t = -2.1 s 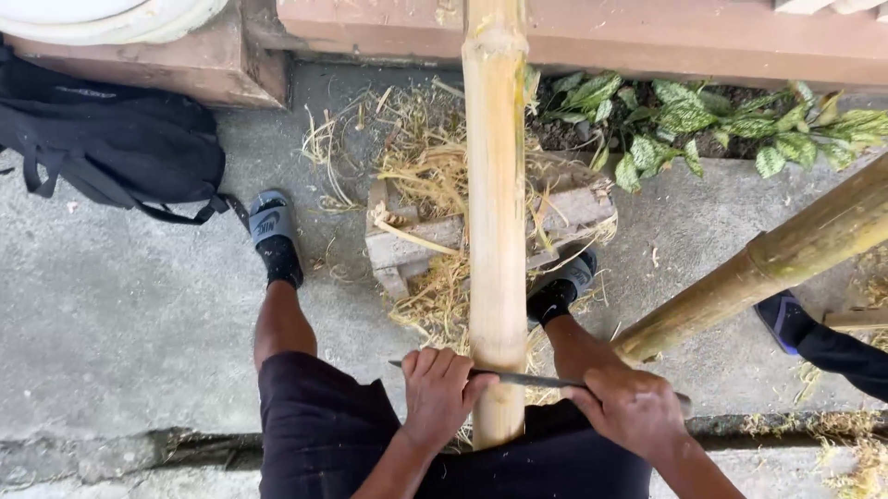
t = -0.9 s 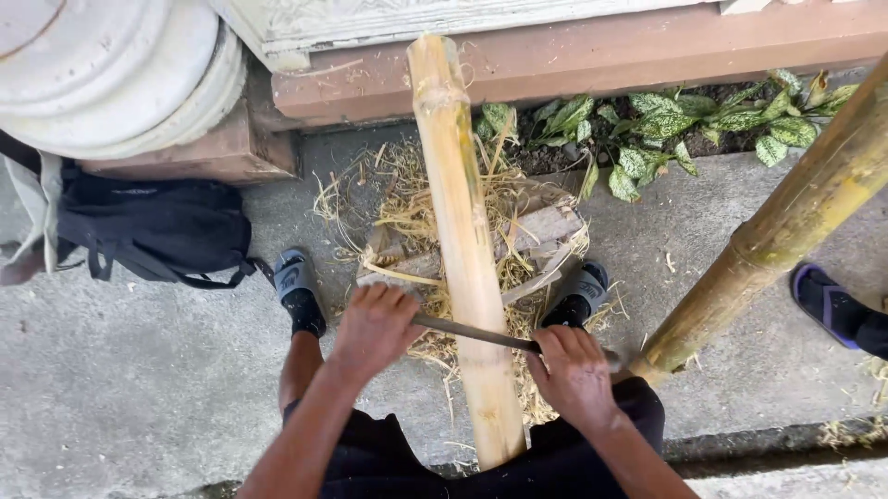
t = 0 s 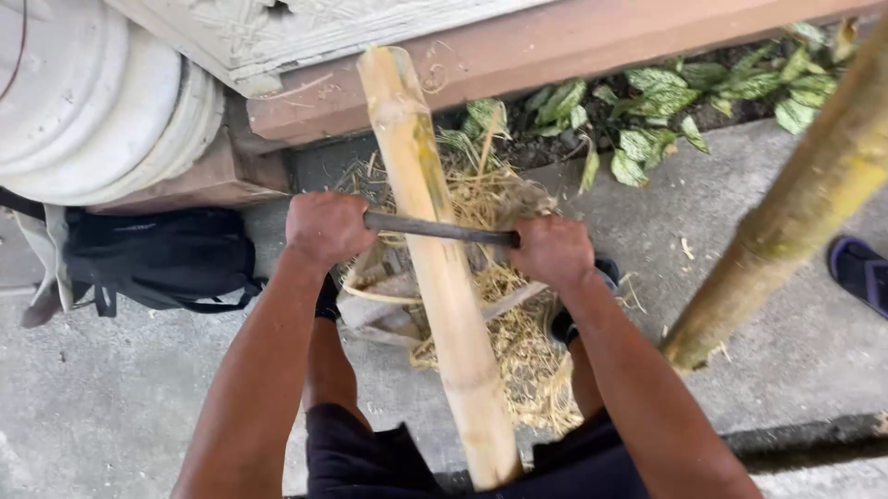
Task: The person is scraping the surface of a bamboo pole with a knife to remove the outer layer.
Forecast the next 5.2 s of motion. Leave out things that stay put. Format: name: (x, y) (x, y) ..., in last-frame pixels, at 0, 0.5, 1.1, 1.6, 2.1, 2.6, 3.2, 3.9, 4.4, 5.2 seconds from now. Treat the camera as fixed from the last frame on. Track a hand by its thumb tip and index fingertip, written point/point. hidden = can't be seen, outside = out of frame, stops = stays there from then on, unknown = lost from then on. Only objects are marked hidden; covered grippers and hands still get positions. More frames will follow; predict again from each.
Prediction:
long dark-bladed knife: (455, 233) (435, 142) (441, 124) (486, 346) (472, 212) (470, 159) (500, 282) (488, 228) (541, 386) (465, 101)
left hand: (369, 231)/(357, 225) (348, 149)/(335, 150) (342, 125)/(337, 128) (392, 316)/(385, 322) (383, 205)/(373, 208) (377, 156)/(372, 158) (413, 273)/(396, 290) (401, 225)/(389, 238) (442, 378)/(436, 377) (417, 110)/(384, 112)
right hand: (507, 245)/(526, 246) (488, 137)/(510, 130) (508, 122)/(528, 133) (543, 362)/(551, 356) (529, 228)/(528, 219) (531, 166)/(543, 164) (574, 276)/(592, 274) (550, 210)/(556, 218) (559, 405)/(572, 362) (456, 103)/(503, 110)

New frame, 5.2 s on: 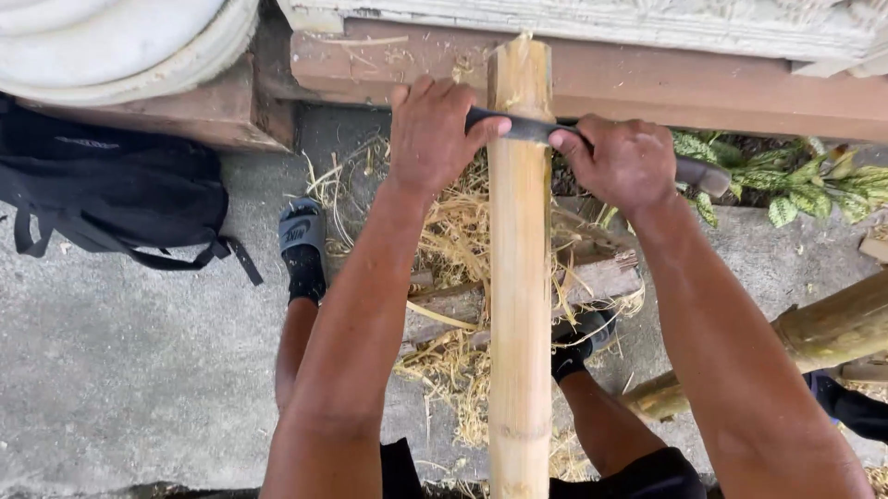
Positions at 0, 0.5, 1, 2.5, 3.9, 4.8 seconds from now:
long dark-bladed knife: (562, 134) (563, 261) (567, 458) (575, 449) (573, 427) (544, 347)
left hand: (513, 128)/(466, 115) (514, 260)/(468, 250) (514, 458)/(473, 449) (513, 451)/(472, 441) (508, 429)/(469, 415) (485, 354)/(447, 339)
right hand: (553, 134)/(588, 153) (557, 260)/(586, 273) (560, 466)/(597, 471) (562, 446)/(596, 451) (563, 421)/(600, 436) (533, 355)/(568, 366)

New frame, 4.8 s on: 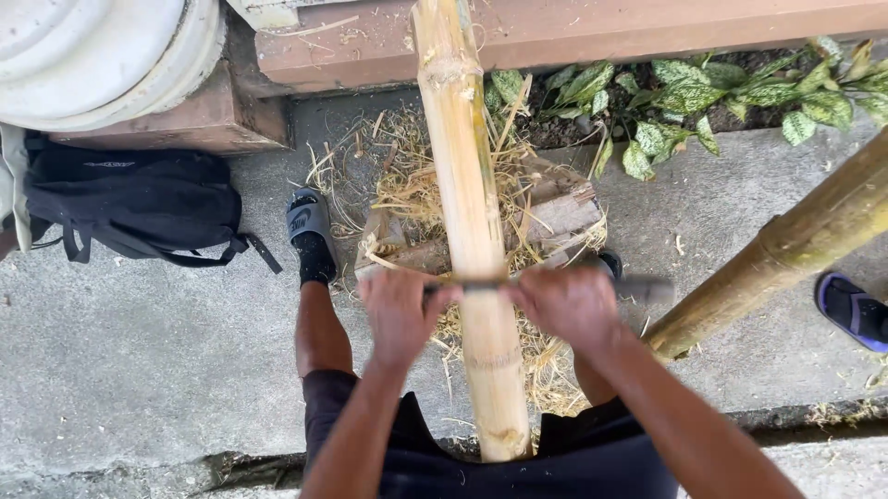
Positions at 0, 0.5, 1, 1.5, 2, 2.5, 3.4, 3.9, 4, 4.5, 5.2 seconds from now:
long dark-bladed knife: (516, 286) (518, 222) (500, 125) (521, 337) (511, 177) (490, 148) (516, 294) (497, 62) (497, 82) (519, 344) (486, 88)
left hand: (459, 298)/(429, 292) (470, 223)/(437, 221) (444, 125)/(404, 126) (475, 341)/(439, 336) (463, 178)/(425, 175) (441, 147)/(401, 146) (467, 295)/(436, 290) (443, 62)/(407, 46) (450, 77)/(410, 64) (474, 350)/(439, 342) (447, 76)/(403, 70)
right hand: (504, 293)/(542, 301) (511, 227)/(550, 240) (486, 126)/(523, 143) (510, 340)/(547, 345) (502, 176)/(536, 193) (482, 147)/(517, 161) (509, 299)/(543, 310) (492, 67)/(532, 87) (496, 90)/(531, 106) (518, 348)/(554, 354) (489, 97)/(517, 119)

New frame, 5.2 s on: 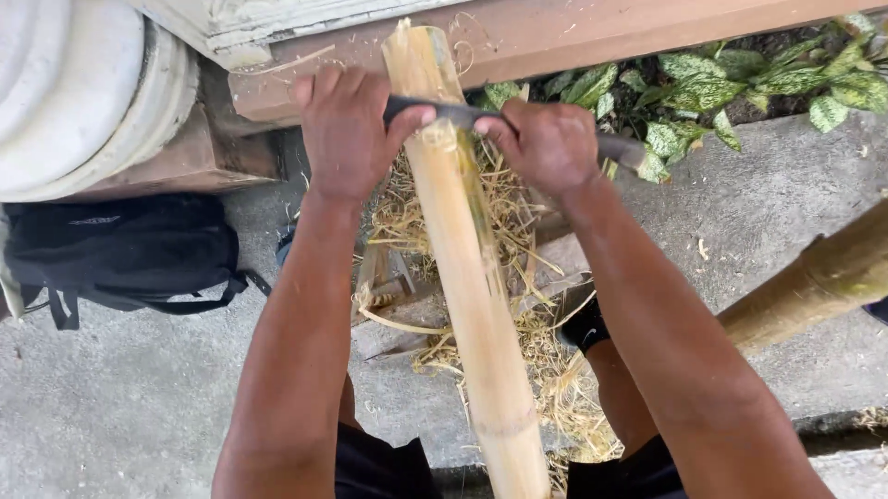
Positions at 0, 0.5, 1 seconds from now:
long dark-bladed knife: (479, 118) (505, 252) (560, 463)
left hand: (431, 115)/(382, 107) (465, 267)/(417, 252) (507, 457)/(472, 453)
right hand: (482, 128)/(517, 143) (505, 255)/(542, 265) (557, 467)/(593, 466)

